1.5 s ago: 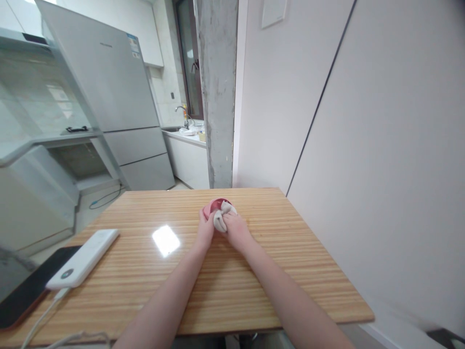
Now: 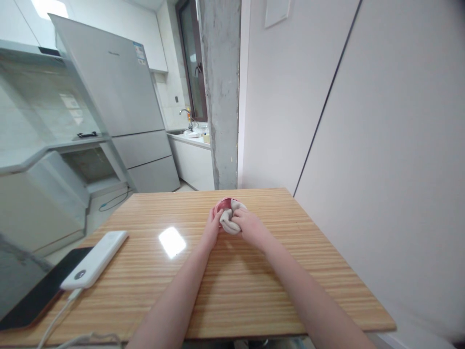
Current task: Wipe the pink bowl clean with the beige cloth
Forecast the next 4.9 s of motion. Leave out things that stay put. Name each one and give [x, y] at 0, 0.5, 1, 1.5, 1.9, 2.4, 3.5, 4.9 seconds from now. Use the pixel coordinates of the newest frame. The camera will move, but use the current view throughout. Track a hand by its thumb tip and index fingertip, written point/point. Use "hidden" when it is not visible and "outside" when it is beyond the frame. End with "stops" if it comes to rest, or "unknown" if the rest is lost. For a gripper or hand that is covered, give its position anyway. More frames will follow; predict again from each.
left hand: [222, 209]/[221, 205] [221, 202]/[213, 200] [221, 205]/[213, 198] [223, 206]/[219, 203] [226, 207]/[218, 201] [222, 206]/[212, 199] [225, 206]/[216, 199] [218, 205]/[210, 198]
right hand: [232, 228]/[230, 229] [226, 225]/[223, 220] [229, 227]/[223, 223] [227, 225]/[222, 224] [228, 221]/[225, 221] [228, 223]/[223, 223] [227, 223]/[222, 220] [226, 224]/[220, 220]

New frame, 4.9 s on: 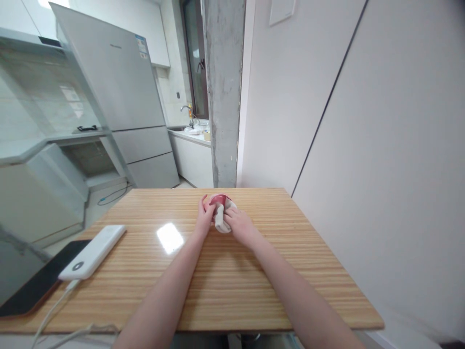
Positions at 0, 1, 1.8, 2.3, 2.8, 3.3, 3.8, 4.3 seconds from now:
left hand: [216, 203]/[208, 196] [222, 203]/[214, 200] [220, 203]/[213, 198] [224, 206]/[213, 198] [219, 202]/[214, 202] [217, 202]/[212, 199] [219, 204]/[216, 203] [219, 205]/[216, 201]

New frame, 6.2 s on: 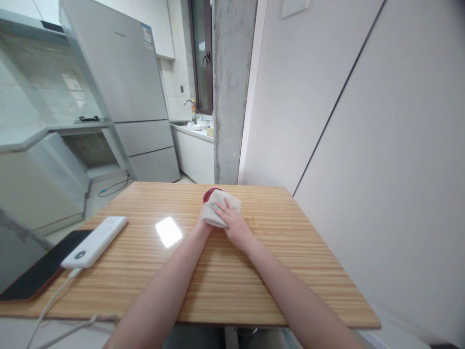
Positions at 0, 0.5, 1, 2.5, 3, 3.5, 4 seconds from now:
pink bowl: [211, 197] [225, 204] [226, 205] [224, 209] [223, 209] [229, 211] [231, 212]
beige cloth: [220, 207] [234, 203] [238, 200] [233, 201] [233, 201] [237, 201] [238, 200]
left hand: [217, 199]/[219, 194] [225, 198]/[230, 193] [228, 199]/[229, 193] [222, 197]/[224, 192] [219, 195]/[227, 193] [223, 197]/[231, 195] [226, 199]/[234, 198]
right hand: [228, 225]/[213, 210] [237, 213]/[230, 206] [241, 211]/[236, 204] [236, 212]/[230, 202] [236, 213]/[230, 204] [241, 208]/[235, 202] [242, 207]/[237, 201]

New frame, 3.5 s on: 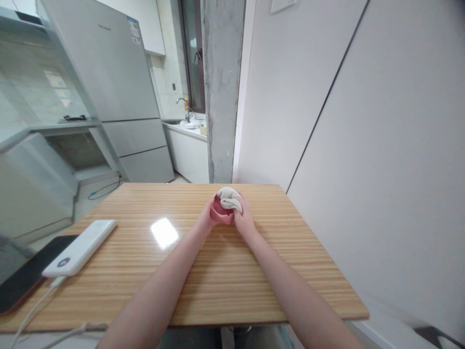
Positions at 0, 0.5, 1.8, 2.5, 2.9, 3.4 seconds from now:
pink bowl: [222, 209] [225, 211] [224, 212] [224, 212] [224, 211] [210, 201]
beige cloth: [230, 200] [231, 198] [232, 200] [228, 200] [232, 199] [221, 202]
right hand: [234, 207]/[229, 201] [236, 205]/[231, 200] [235, 205]/[231, 198] [232, 209]/[227, 201] [234, 207]/[230, 200] [225, 218]/[216, 206]

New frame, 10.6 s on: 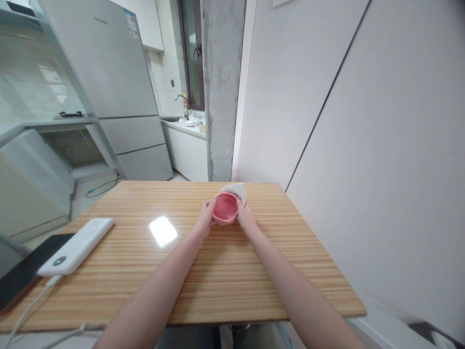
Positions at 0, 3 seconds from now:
beige cloth: [236, 192] [225, 230]

